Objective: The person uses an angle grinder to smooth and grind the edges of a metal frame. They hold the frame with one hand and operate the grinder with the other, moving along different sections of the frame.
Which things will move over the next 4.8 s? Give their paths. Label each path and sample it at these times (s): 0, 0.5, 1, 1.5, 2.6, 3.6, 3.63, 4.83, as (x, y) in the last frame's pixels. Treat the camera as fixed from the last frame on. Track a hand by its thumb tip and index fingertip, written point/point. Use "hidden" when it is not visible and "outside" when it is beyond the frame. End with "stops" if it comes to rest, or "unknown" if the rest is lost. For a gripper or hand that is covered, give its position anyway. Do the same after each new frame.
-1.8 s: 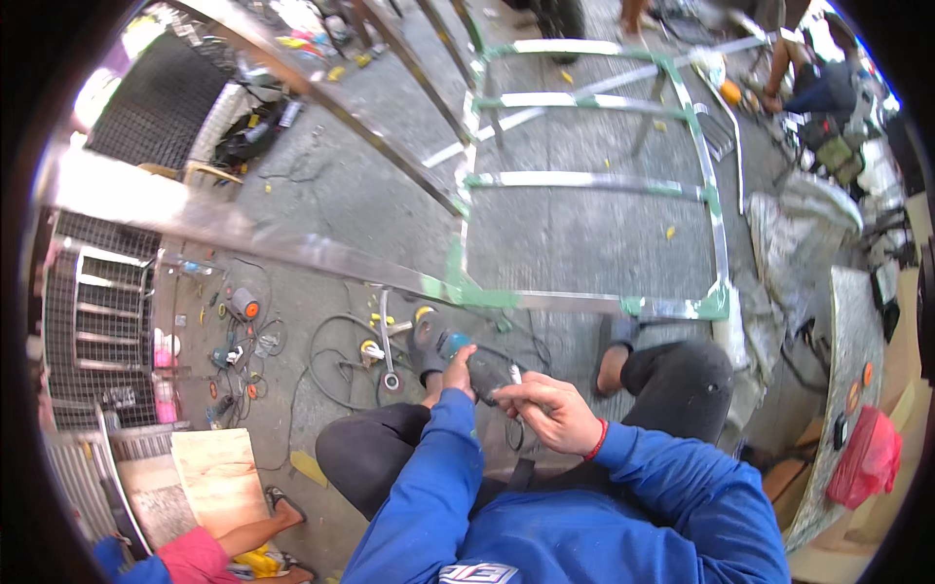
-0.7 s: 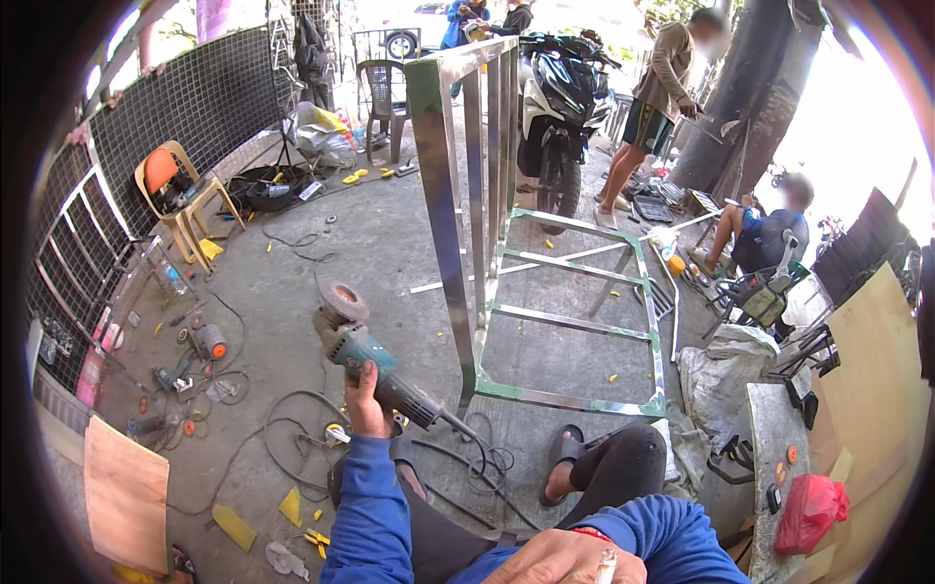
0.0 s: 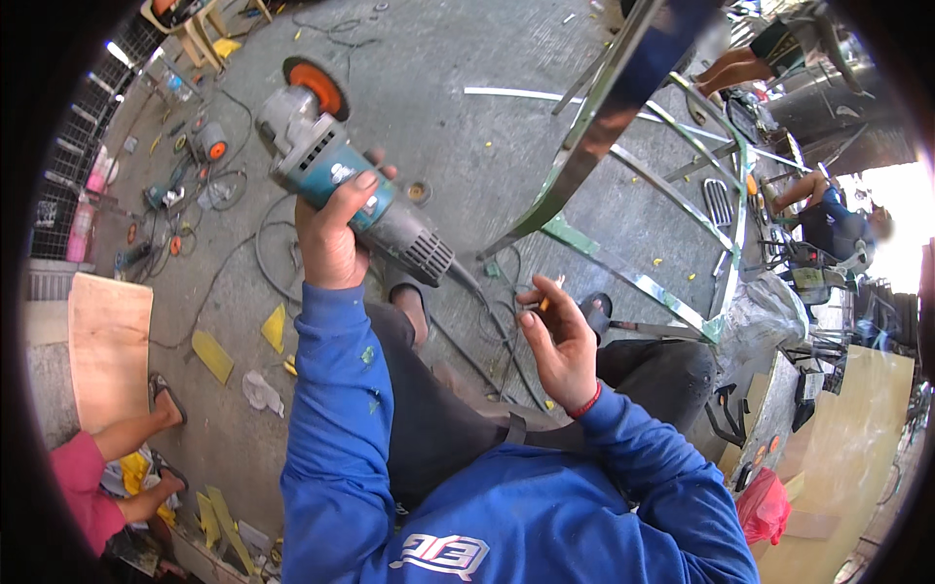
teal angle grinder: (348, 187) (314, 217) (275, 264) (280, 263) (356, 227) (356, 228) (368, 232) hidden
cigarette: (552, 292) (521, 292) hidden hidden (511, 290) (591, 305) (610, 311) (614, 270)
green polishing compound block: (492, 270) (492, 270) (500, 273) (512, 273) (484, 304) (557, 310) (578, 313) (598, 272)
left hand: (363, 179)/(361, 154) (313, 184)/(310, 179) (247, 235)/(261, 238) (255, 241)/(271, 243) (354, 208)/(361, 203) (387, 237)/(345, 185) (404, 247)/(361, 190) unknown
right hand: (524, 313)/(535, 275) (515, 295)/(525, 284) (494, 281)/(512, 271) (508, 282)/(521, 276) (513, 304)/(497, 279) (576, 314)/(574, 288) (594, 317)/(597, 293) (601, 276)/(615, 254)

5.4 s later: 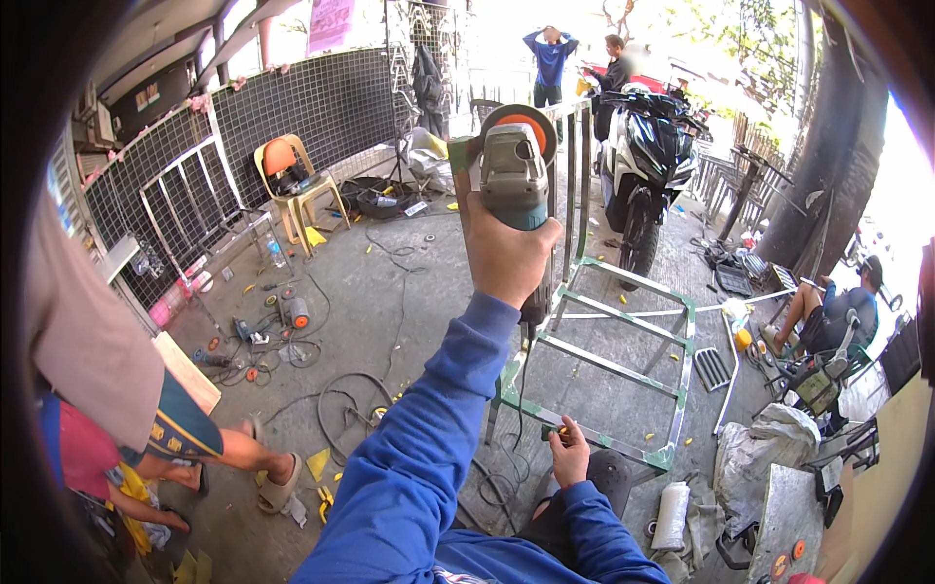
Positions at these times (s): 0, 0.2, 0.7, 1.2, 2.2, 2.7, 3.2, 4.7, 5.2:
teal angle grinder: (517, 197) (524, 194) (522, 196) (527, 192) (523, 201) (524, 203) (521, 204) (525, 212) (526, 223)
left hand: (548, 219)/(509, 198) (553, 214)/(513, 196) (553, 210)/(505, 182) (560, 213)/(511, 192) (555, 218)/(509, 197) (546, 228)/(500, 195) (548, 226)/(505, 200) (555, 232)/(509, 212) (550, 246)/(506, 213)

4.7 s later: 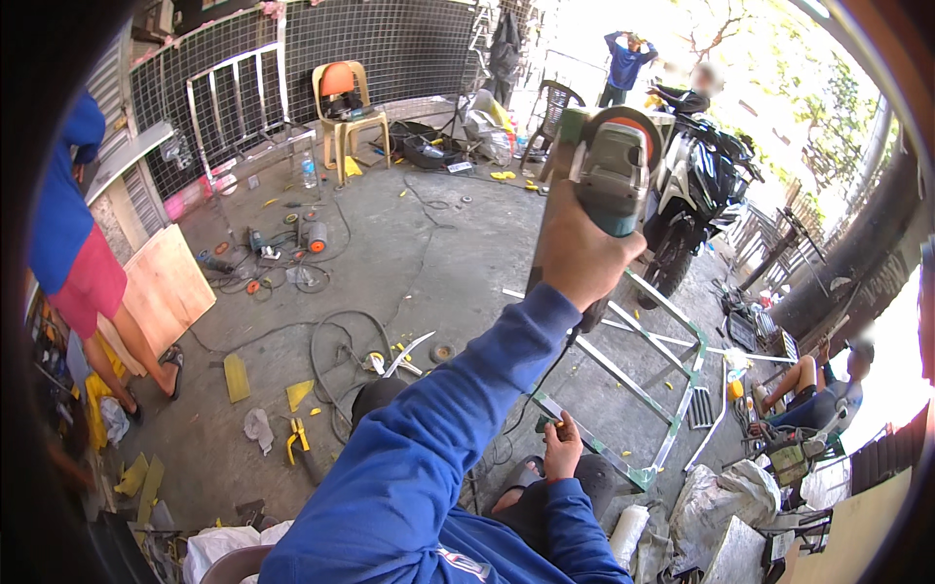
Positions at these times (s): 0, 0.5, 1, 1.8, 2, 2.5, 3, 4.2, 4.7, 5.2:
left hand: (633, 231)/(594, 196) (623, 242)/(590, 197) (618, 246)/(586, 206) (630, 243)/(594, 204) (629, 240)/(593, 199) (626, 237)/(592, 193) (624, 234)/(594, 187) (640, 222)/(603, 186) stops

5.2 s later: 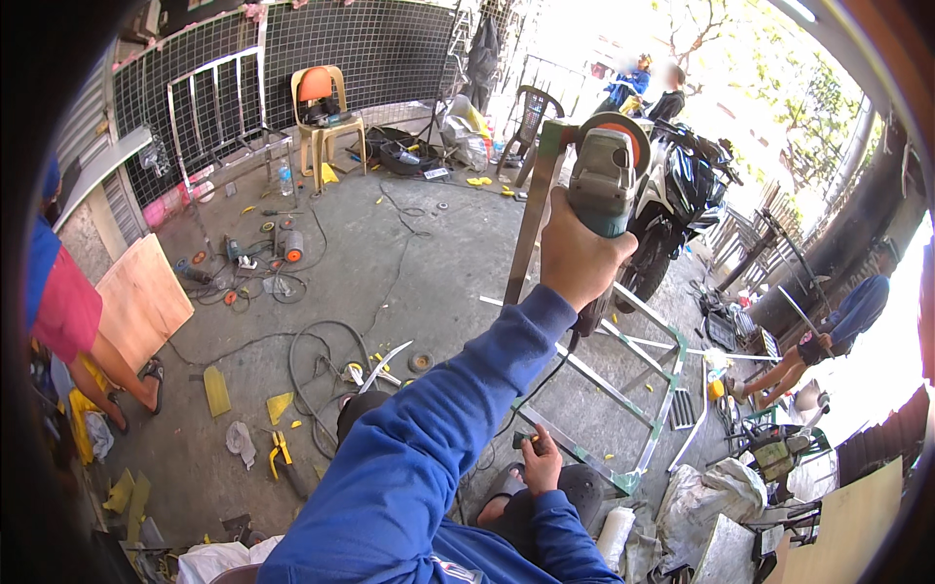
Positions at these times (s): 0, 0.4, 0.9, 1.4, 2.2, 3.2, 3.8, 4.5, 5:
teal angle grinder: (602, 201) (597, 200) (602, 200) (614, 209) (603, 197) (594, 208) (595, 206) (588, 221) (585, 219)
left hand: (623, 234)/(585, 200) (624, 228)/(584, 194) (623, 233)/(583, 197) (628, 245)/(587, 203) (620, 231)/(578, 195) (617, 236)/(579, 203) (619, 235)/(580, 202) (608, 252)/(574, 217) (606, 251)/(574, 211)

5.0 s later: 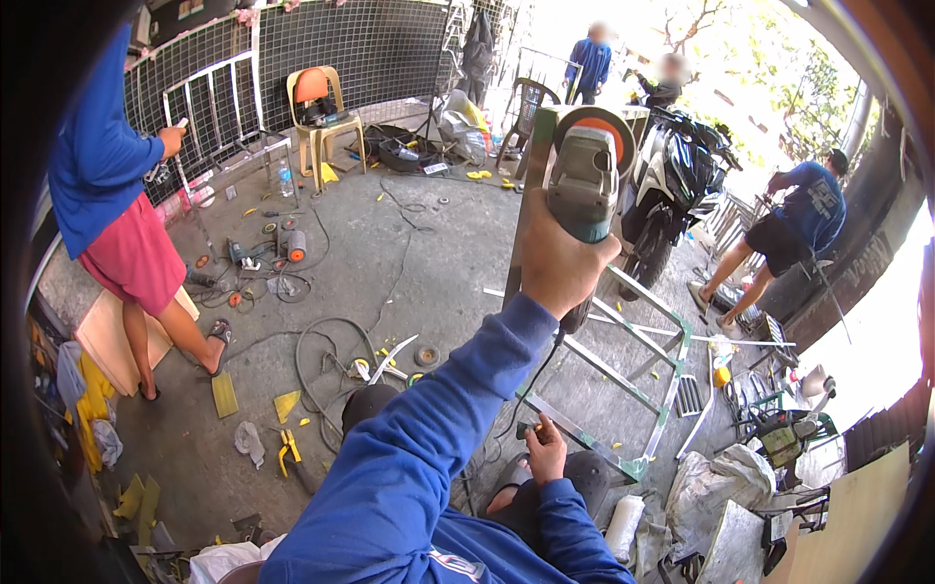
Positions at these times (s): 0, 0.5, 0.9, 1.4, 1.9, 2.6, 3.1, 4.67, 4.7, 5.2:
teal angle grinder: (583, 204) (592, 192) (584, 189) (435, 227) (376, 339) (381, 346) (373, 347) (383, 348) stops
cigarette: (538, 426) (535, 428) (533, 428) (549, 434) (465, 401) (398, 406) (490, 352) (595, 142) (592, 143) (584, 158)
green polishing compound block: (524, 431) (522, 432) (520, 434) (535, 433) (442, 397) (384, 412) (464, 340) (571, 129) (568, 130) (564, 138)
left hand: (604, 235)/(571, 197) (616, 219)/(580, 187) (615, 217)/(577, 182) (467, 229)/(452, 214) (379, 317)/(378, 321) (385, 325)/(389, 331) (375, 327)/(382, 331) (385, 329)/(391, 336) stops
right hand: (527, 431)/(539, 415) (525, 433)/(537, 416) (524, 434)/(535, 419) (537, 435)/(550, 420) (448, 411)/(461, 380) (394, 428)/(383, 399) (473, 357)/(487, 325) (575, 145)/(595, 122) (575, 143)/(595, 120) (565, 158)/(580, 130)

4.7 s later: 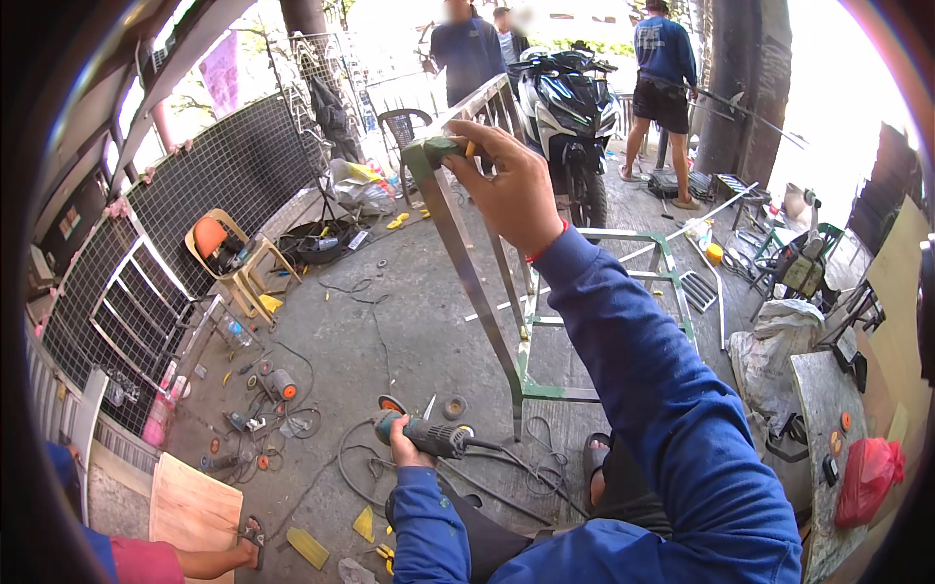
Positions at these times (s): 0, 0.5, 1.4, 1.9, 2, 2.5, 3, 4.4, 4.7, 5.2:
cigarette: (470, 147) (471, 169) (475, 180) (474, 144) (476, 139) (467, 165) (467, 142) (573, 361) (576, 378) (552, 379)
green polishing compound block: (441, 150) (441, 163) (448, 171) (448, 141) (452, 138) (440, 156) (441, 140) (550, 364) (565, 380) (542, 389)
left hand: (403, 415)/(412, 417) (405, 414)/(413, 416) (408, 415)/(415, 417) (409, 414)/(418, 415) (409, 414)/(418, 415) (415, 414)/(423, 414) (419, 415)/(427, 416) (414, 420)/(424, 420) stops
right hand: (455, 159)/(459, 124) (454, 180)/(450, 145) (460, 189)/(456, 155) (458, 153)/(462, 122) (459, 152)/(462, 123) (454, 179)/(453, 144) (455, 151)/(462, 116) (557, 370)/(563, 342) (571, 390)/(570, 371) (549, 399)/(544, 385)

